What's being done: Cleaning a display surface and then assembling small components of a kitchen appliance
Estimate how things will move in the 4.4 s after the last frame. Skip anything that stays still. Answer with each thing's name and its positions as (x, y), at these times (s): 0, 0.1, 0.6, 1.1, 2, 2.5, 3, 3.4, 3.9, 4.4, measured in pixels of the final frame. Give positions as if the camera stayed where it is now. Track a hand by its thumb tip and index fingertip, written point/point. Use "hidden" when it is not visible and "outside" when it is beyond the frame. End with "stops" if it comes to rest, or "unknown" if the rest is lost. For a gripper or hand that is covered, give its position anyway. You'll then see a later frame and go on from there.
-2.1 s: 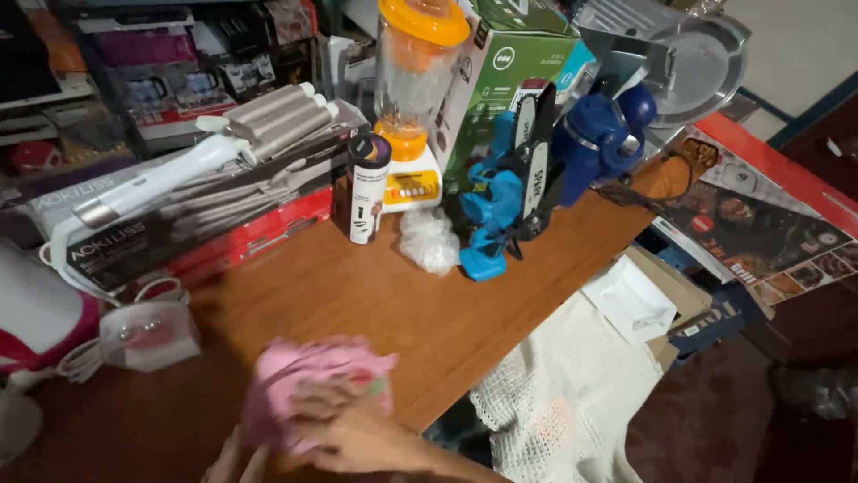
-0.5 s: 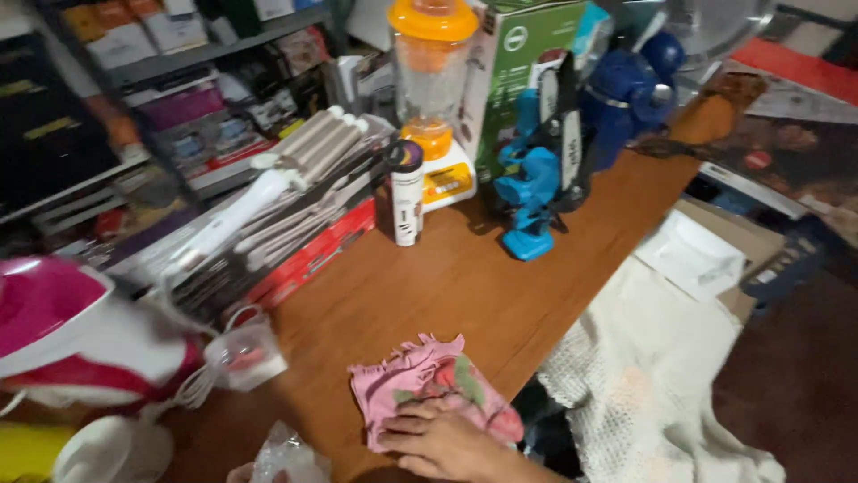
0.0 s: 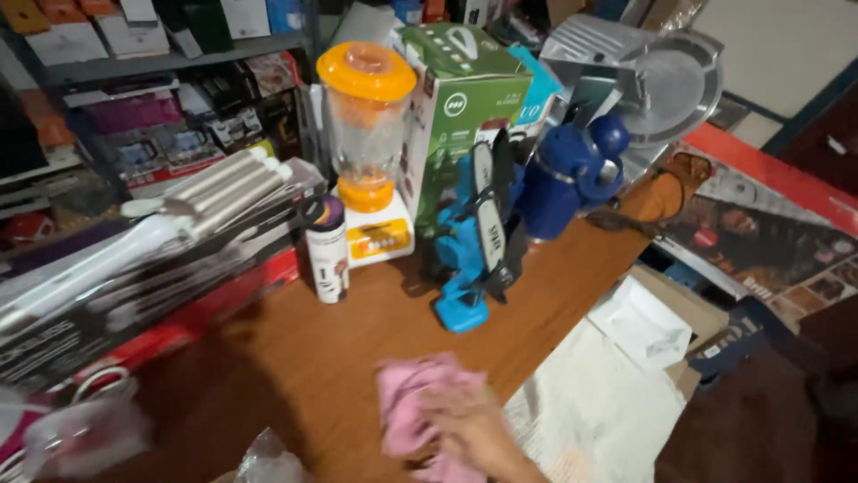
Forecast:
pink cleaning cloth: (426, 407) (498, 358) (586, 298) (577, 280) (545, 297) stops
bubble wrap pouch: hidden hidden (394, 431) (379, 434) (411, 436) (406, 431) (569, 292) (545, 270) (490, 366) (490, 366)
pink facial massager in clear case: (83, 436) (83, 436) (83, 436) (83, 436) (83, 436) (83, 436) (83, 436) (83, 436) (83, 436) (128, 437)
right hand: (436, 436)/(425, 427) (501, 369)/(487, 365) (504, 270)/(506, 240) (576, 292)/(572, 279) (513, 341)/(516, 310) (450, 392)/(429, 371) (571, 287)/(576, 273) (537, 285)/(558, 251) (349, 431)/(357, 396) (426, 392)/(445, 360)

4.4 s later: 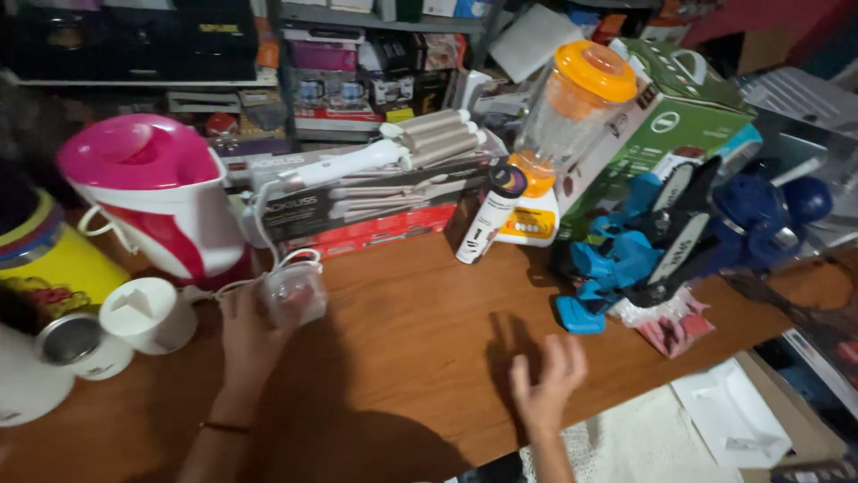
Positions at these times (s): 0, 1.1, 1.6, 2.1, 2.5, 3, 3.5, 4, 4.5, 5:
pink cleaning cloth: (676, 329) (752, 338) (463, 386) (405, 353) (412, 327) (421, 325) (383, 388) (411, 382) (392, 348) (381, 348)
pink facial massager in clear case: (294, 293) (359, 358) (375, 359) (364, 366) (364, 371) (365, 376) (355, 332) (377, 352) (352, 334) (346, 326)
left hand: (300, 306)/(266, 285) (350, 355)/(343, 339) (371, 365)/(357, 334) (378, 391)/(361, 341) (404, 410)/(393, 359) (397, 404)/(382, 352) (354, 351)/(332, 318) (348, 360)/(361, 319) (314, 340)/(357, 312) (314, 345)/(324, 302)
right hand: (525, 358)/(556, 336) (833, 367)/(848, 375) (499, 360)/(496, 339) (390, 408)/(375, 359) (364, 405)/(344, 381) (375, 380)/(362, 378) (397, 389)/(386, 358) (412, 346)/(401, 318) (378, 392)/(360, 379) (358, 403)/(356, 376)

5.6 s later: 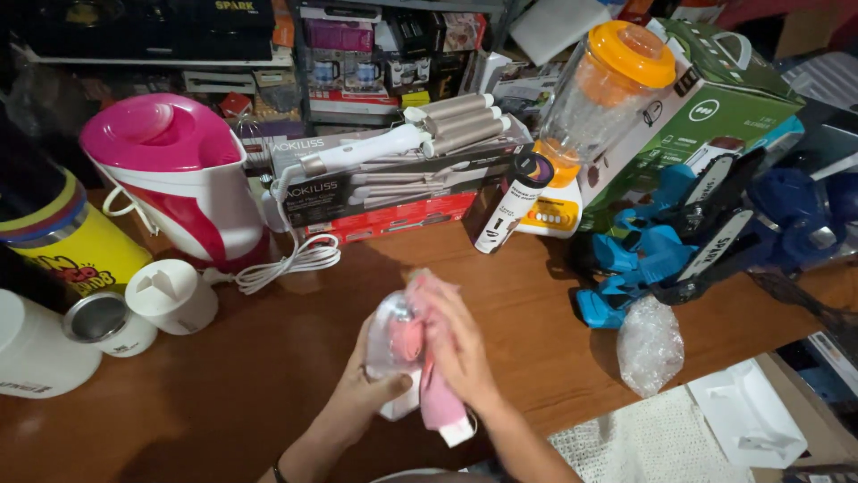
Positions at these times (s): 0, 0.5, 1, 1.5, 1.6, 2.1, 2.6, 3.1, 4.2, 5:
pink cleaning cloth: (440, 369) (437, 326) (448, 387) (446, 365) (450, 366) (444, 322) (438, 322) (457, 372) (441, 371) (548, 358)
pink facial massager in clear case: (398, 346) (381, 313) (392, 339) (405, 361) (405, 355) (399, 344) (392, 336) (423, 344) (416, 325) (429, 275)
left hand: (407, 377)/(390, 307) (373, 313)/(396, 311) (397, 360)/(380, 310) (405, 396)/(402, 330) (405, 385)/(385, 320) (396, 353)/(385, 321) (400, 357)/(381, 317) (414, 405)/(401, 325) (418, 363)/(399, 314) (407, 301)/(395, 270)
right hand: (433, 330)/(422, 295) (398, 374)/(390, 366) (448, 342)/(427, 303) (418, 311)/(417, 300) (437, 300)/(435, 293) (424, 348)/(411, 321) (422, 340)/(410, 313) (467, 302)/(466, 278) (469, 300)/(460, 278) (468, 348)/(475, 310)

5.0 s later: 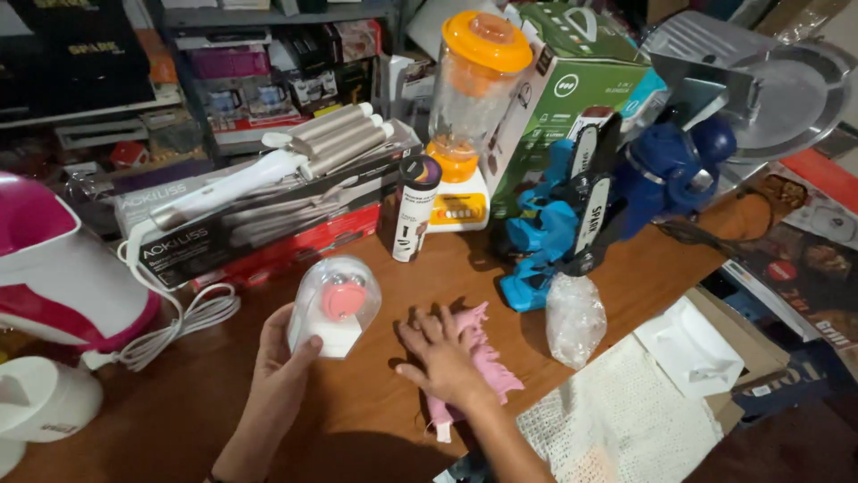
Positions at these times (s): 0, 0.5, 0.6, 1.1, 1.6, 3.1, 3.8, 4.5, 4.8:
pink cleaning cloth: (476, 360) (472, 356) (472, 358) (479, 361) (452, 364) (477, 349) stops
pink facial massager in clear case: (335, 306) (332, 285) (339, 280) (337, 265) stops
purple, black and white packaging tube: (413, 217) (413, 217) (413, 217) (413, 217) (413, 217) (324, 390) (247, 423) (305, 358) (252, 376)
round black and purple tube lid: (420, 172) (420, 172) (420, 172) (420, 172) (420, 172) (403, 361) (373, 340) (351, 320) (351, 320)
left hand: (314, 340)/(297, 309) (336, 315)/(306, 293) (340, 307)/(312, 286) (337, 296)/(311, 270) (428, 258)/(388, 217) (323, 389)/(348, 357) (271, 441)/(269, 378) (292, 399)/(214, 328) (257, 378)/(238, 340)
right hand: (396, 369)/(398, 327) (407, 365)/(394, 342) (407, 365)/(394, 343) (405, 370)/(401, 328) (421, 367)/(417, 326) (406, 356)/(399, 334) (365, 356)/(367, 323) (331, 413)/(338, 347) (340, 402)/(327, 349)

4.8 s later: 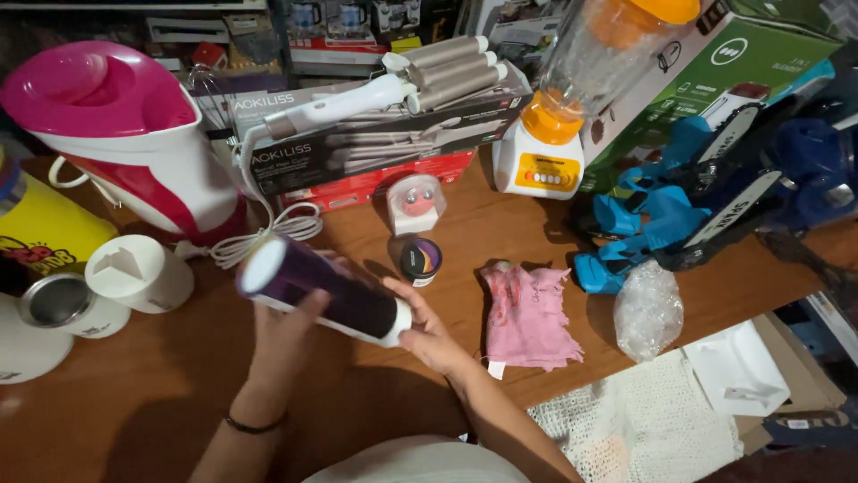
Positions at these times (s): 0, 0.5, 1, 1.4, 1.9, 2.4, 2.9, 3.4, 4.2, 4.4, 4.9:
purple, black and white packaging tube: (326, 293) (325, 287) (303, 282) (241, 285) (302, 300) (270, 294) (254, 288) (287, 298) (234, 294) (237, 294) (257, 297)
whisk attachment in small plastic bag: hidden hidden (404, 313) (383, 317) (379, 310) (374, 301) stops
black milk frother handle: hidden hidden hidden hidden hidden hidden (376, 329) (386, 347) (396, 335) (396, 336) (424, 351)
left hand: (338, 296)/(323, 256) (336, 287)/(315, 253) (314, 285)/(295, 250) (242, 278)/(219, 254) (299, 296)/(280, 265) (276, 282)/(254, 253) (233, 266)/(217, 255) (276, 280)/(262, 266) (194, 270)/(201, 263) (199, 268)/(211, 263) (229, 274)/(229, 264)
right hand: (398, 335)/(390, 282) (398, 322)/(389, 302) (401, 316)/(396, 306) (403, 322)/(402, 311) (377, 331)/(376, 315) (374, 347)/(370, 333) (395, 339)/(388, 326) (365, 357)/(380, 288) (399, 347)/(401, 316) (393, 351)/(394, 312) (378, 331)/(368, 298)

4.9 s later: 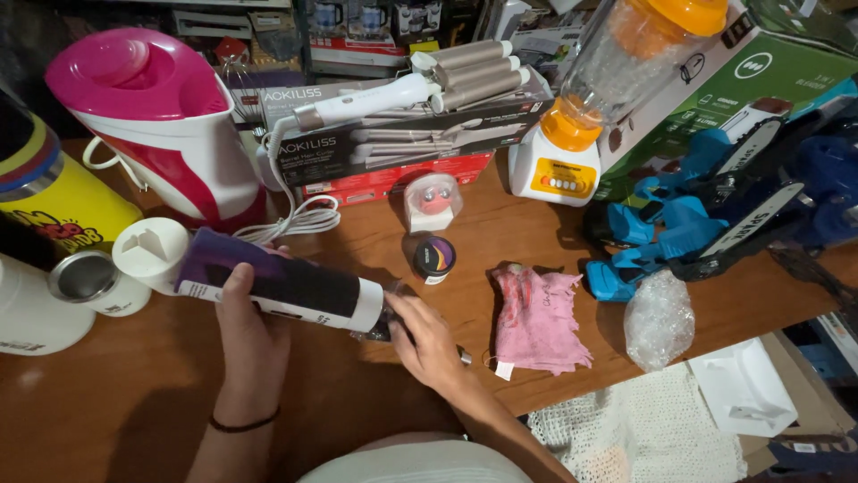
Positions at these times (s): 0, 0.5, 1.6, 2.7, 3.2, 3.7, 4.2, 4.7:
purple, black and white packaging tube: (280, 283) (284, 284) (282, 284) (284, 287) (288, 288) (270, 289) (262, 288) (287, 299)
left hand: (254, 259)/(253, 250) (258, 262)/(256, 251) (256, 264)/(254, 254) (249, 272)/(262, 257) (258, 275)/(263, 258) (221, 279)/(246, 259) (208, 277)/(238, 258) (243, 292)/(265, 262)
right hand: (390, 325)/(383, 292) (388, 309)/(390, 310) (373, 335)/(379, 304) (385, 320)/(376, 303) (393, 318)/(390, 311) (388, 327)/(395, 308) (396, 324)/(403, 286) (390, 322)/(387, 316)

